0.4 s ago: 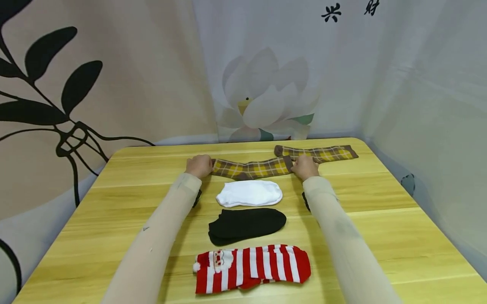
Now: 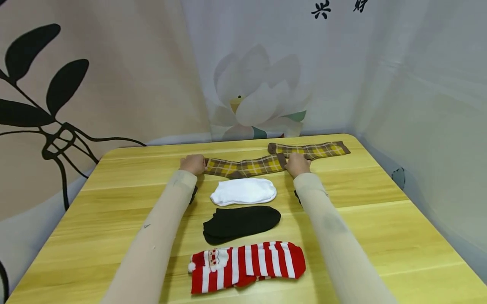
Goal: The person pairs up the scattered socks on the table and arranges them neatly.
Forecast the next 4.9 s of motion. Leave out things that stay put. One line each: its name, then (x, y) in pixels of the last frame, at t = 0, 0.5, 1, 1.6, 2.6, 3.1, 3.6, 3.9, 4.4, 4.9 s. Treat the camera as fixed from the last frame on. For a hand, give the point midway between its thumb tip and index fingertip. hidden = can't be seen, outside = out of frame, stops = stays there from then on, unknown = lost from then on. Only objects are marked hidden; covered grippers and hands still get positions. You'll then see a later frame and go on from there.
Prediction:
left hand: (201, 169) (201, 169) (201, 170) (208, 160) (254, 149) (261, 151) (265, 153) (266, 153) (267, 154) (266, 146)
right hand: (281, 169) (280, 167) (281, 168) (289, 166) (336, 153) (343, 152) (337, 153) (337, 155) stops

